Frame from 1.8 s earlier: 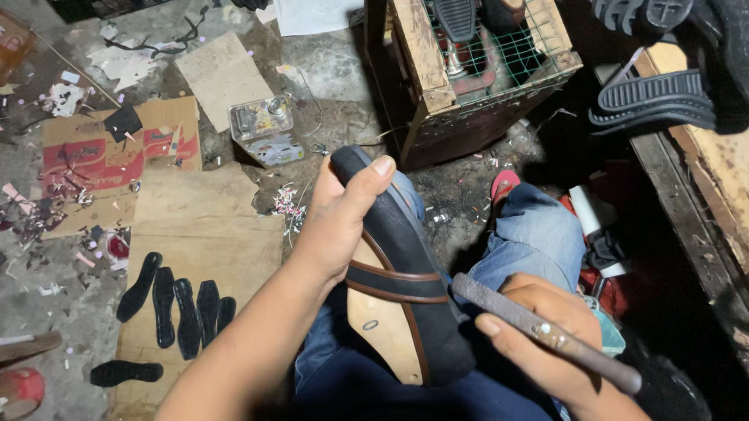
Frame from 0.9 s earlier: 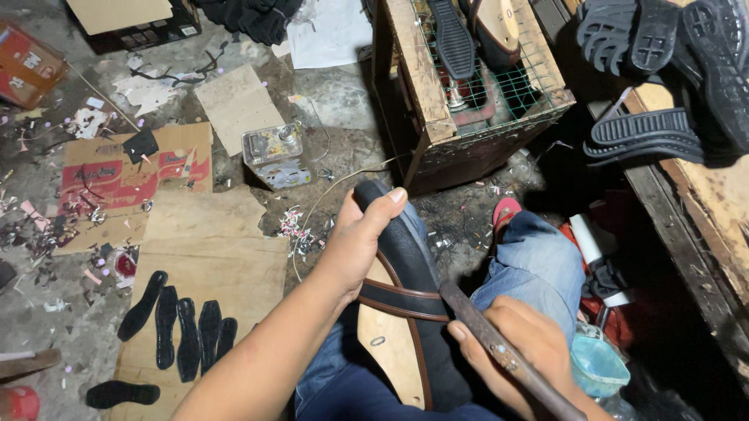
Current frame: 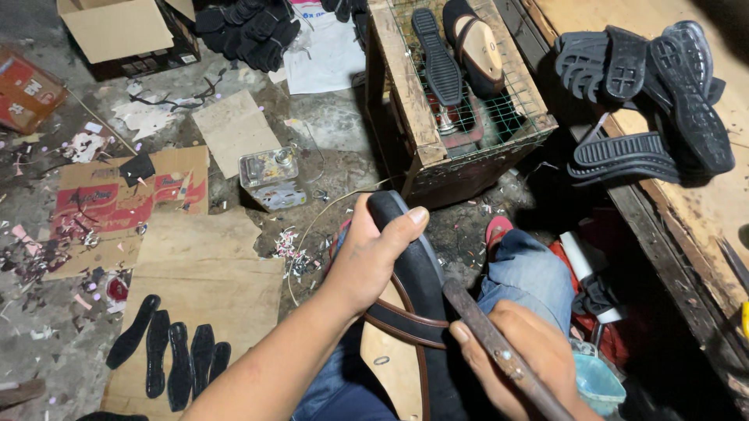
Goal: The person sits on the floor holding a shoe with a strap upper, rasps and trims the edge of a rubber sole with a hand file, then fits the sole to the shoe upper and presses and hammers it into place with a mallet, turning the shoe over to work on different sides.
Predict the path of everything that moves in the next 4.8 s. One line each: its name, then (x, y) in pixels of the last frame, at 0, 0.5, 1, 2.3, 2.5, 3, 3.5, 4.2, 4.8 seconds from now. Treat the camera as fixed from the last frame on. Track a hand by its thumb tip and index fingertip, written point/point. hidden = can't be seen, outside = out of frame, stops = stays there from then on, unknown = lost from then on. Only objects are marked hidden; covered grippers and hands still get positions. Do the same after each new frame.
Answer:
black shoe with brown-edged strap on a wooden last: (412, 316) (409, 313) (404, 291) (378, 285) (378, 291) (423, 313) (458, 293) (463, 287) (463, 280)
cobbler's hammer with wooden handle: (508, 360) (544, 334) (526, 310) (469, 259) (496, 307) (529, 325) (539, 298) (550, 329) (536, 296)
left hand: (419, 213)/(402, 212) (393, 200)/(395, 208) (402, 197)/(392, 184) (378, 202)/(388, 212) (372, 203)/(387, 228) (422, 242)/(438, 273) (464, 327)/(465, 245) (463, 316)/(465, 254) (467, 303)/(490, 258)
right hand: (453, 325)/(472, 333) (488, 330)/(502, 343) (472, 312)/(483, 324) (464, 270)/(470, 259) (478, 316)/(477, 300) (482, 326)/(496, 316) (555, 259)/(533, 253) (528, 335)/(530, 308) (507, 299)/(514, 279)

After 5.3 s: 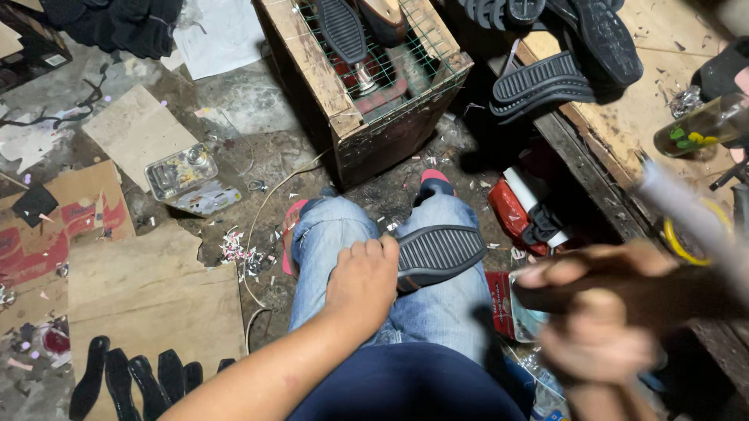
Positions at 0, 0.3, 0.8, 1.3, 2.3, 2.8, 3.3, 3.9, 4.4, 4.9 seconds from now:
black shoe with brown-edged strap on a wooden last: (410, 260) (408, 257) (401, 242) (401, 245) (392, 264) (380, 269) (341, 248) (442, 333) (340, 337) (332, 334)
cobbler's hammer with wooden handle: (655, 292) (503, 231) (482, 236) (533, 252) (486, 227) (479, 231) (522, 233) (573, 126) (518, 190) (475, 369)
left hand: (386, 285)/(383, 245) (375, 265)/(380, 237) (373, 241)/(382, 216) (373, 252)/(378, 220) (446, 257)/(414, 232) (317, 256)/(303, 246) (233, 248)/(208, 211) (332, 336)/(402, 270) (316, 208)/(305, 171) (293, 217)/(287, 189)
right hand: (585, 311)/(594, 276) (505, 275)/(505, 280) (480, 275)/(485, 285) (508, 287)/(513, 284) (461, 254)/(467, 241) (452, 269)/(462, 254) (465, 292)/(476, 254) (530, 188)/(513, 159) (465, 232)/(481, 171) (426, 370)/(449, 318)

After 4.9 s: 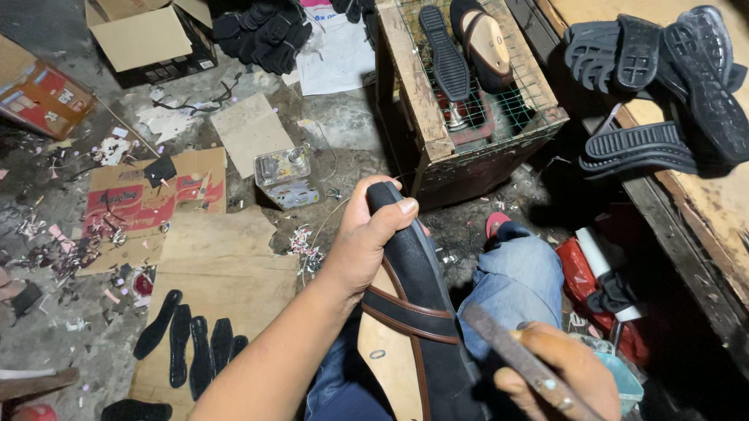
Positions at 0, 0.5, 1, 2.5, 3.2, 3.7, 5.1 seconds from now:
black shoe with brown-edged strap on a wooden last: (412, 313) (410, 307) (422, 285) (411, 269) (414, 278) (412, 275) (406, 267)
cobbler's hammer with wooden handle: (541, 377) (527, 304) (530, 374) (537, 382) (557, 368) (559, 362) (530, 366)
left hand: (407, 206)/(398, 187) (339, 194)/(408, 172) (442, 323)/(444, 271) (456, 322)/(456, 271) (454, 335)/(472, 308) (453, 334)/(470, 307) (451, 318)/(455, 282)
right hand: (492, 367)/(522, 326) (519, 314)/(539, 285) (518, 383)/(546, 383) (518, 398)/(546, 387) (505, 368)/(528, 369) (501, 359)/(523, 363) (463, 342)/(501, 346)

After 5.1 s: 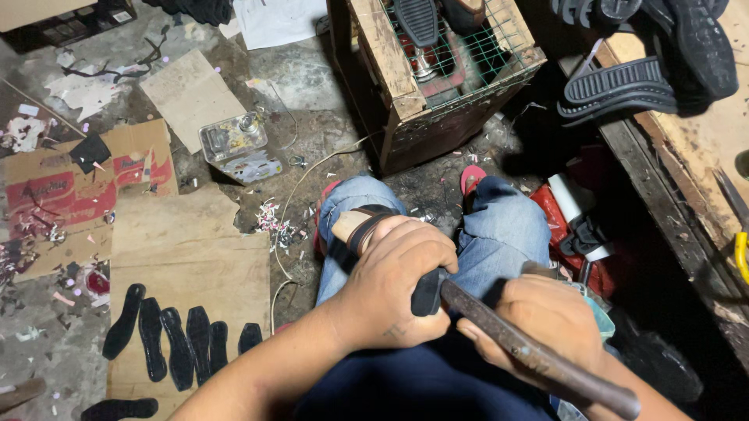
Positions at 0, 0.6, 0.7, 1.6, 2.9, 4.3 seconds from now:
black shoe with brown-edged strap on a wooden last: (389, 255) (428, 253) (434, 251) (443, 253) (443, 258) (460, 273)
cobbler's hammer with wooden handle: (532, 349) (512, 302) (527, 301) (541, 293) (539, 299) (508, 276)
left hand: (444, 305)/(447, 268) (466, 299)/(475, 231) (464, 296)/(461, 222) (399, 261)/(379, 204) (387, 242)/(381, 211) (463, 294)/(472, 238)
right hand: (458, 328)/(500, 329) (473, 312)/(491, 264) (481, 307)/(496, 258) (512, 293)/(525, 260) (512, 299)/(527, 265) (474, 310)/(483, 235)

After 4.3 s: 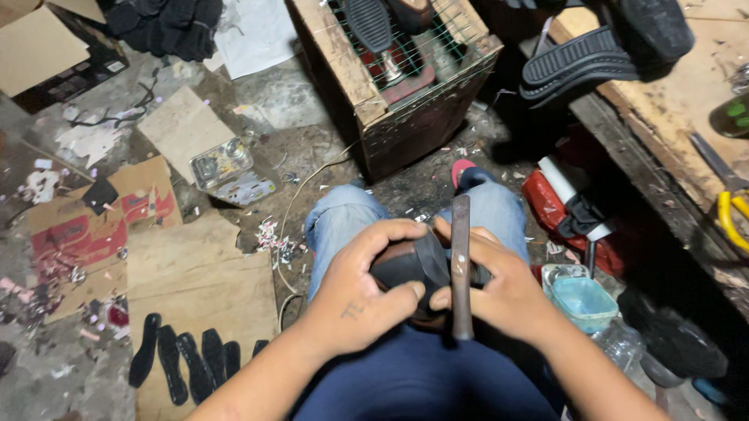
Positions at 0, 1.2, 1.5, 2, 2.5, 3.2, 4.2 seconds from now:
black shoe with brown-edged strap on a wooden last: (412, 269) (401, 275) (413, 277) (405, 267) (406, 268) (418, 265) (425, 255)
cobbler's hammer with wooden handle: (462, 267) (480, 325) (483, 310) (477, 307) (484, 308) (497, 293) (513, 289)
left hand: (412, 289)/(416, 234) (417, 298)/(415, 226) (430, 303)/(431, 231) (421, 290)/(421, 220) (423, 289)/(425, 219) (429, 285)/(438, 217) (432, 269)/(446, 207)
right hand: (432, 304)/(435, 229) (435, 319)/(464, 316) (440, 308)/(466, 306) (438, 302)/(463, 302) (442, 306)/(470, 303) (457, 305)/(481, 293) (486, 302)/(502, 292)

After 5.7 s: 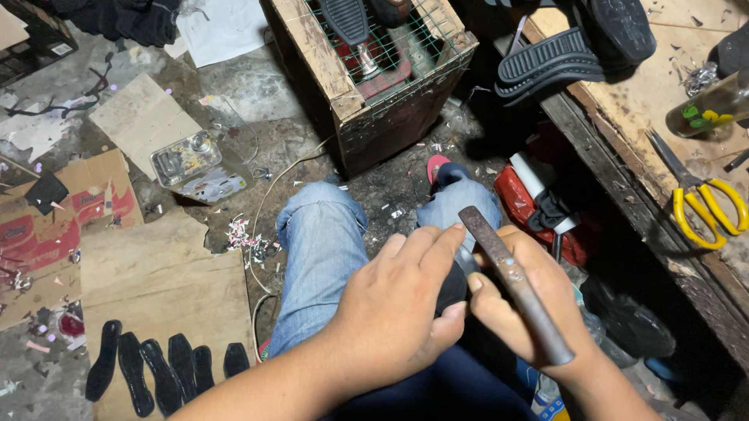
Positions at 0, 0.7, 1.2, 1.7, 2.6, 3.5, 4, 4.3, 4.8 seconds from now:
black shoe with brown-edged strap on a wooden last: (452, 287) (444, 279) (443, 272) (419, 275) (404, 270) (397, 214) (398, 215) (395, 212) (306, 284)
cobbler's hammer with wooden handle: (513, 281) (491, 279) (485, 272) (507, 275) (498, 280) (529, 291) (579, 326) (451, 228) (615, 284)
left hand: (459, 315)/(454, 226) (452, 309)/(448, 225) (449, 305)/(456, 230) (412, 235)/(412, 192) (363, 210)/(383, 192) (346, 202)/(347, 190) (359, 241)/(348, 193) (360, 227)/(350, 193) (296, 165)/(316, 162)
right hand: (474, 283)/(484, 263) (466, 293)/(479, 262) (470, 292)/(479, 257) (473, 275)/(479, 267) (468, 279)/(473, 273) (442, 277)/(455, 253) (465, 320)/(450, 297) (432, 281)/(441, 270) (547, 306)/(547, 258)

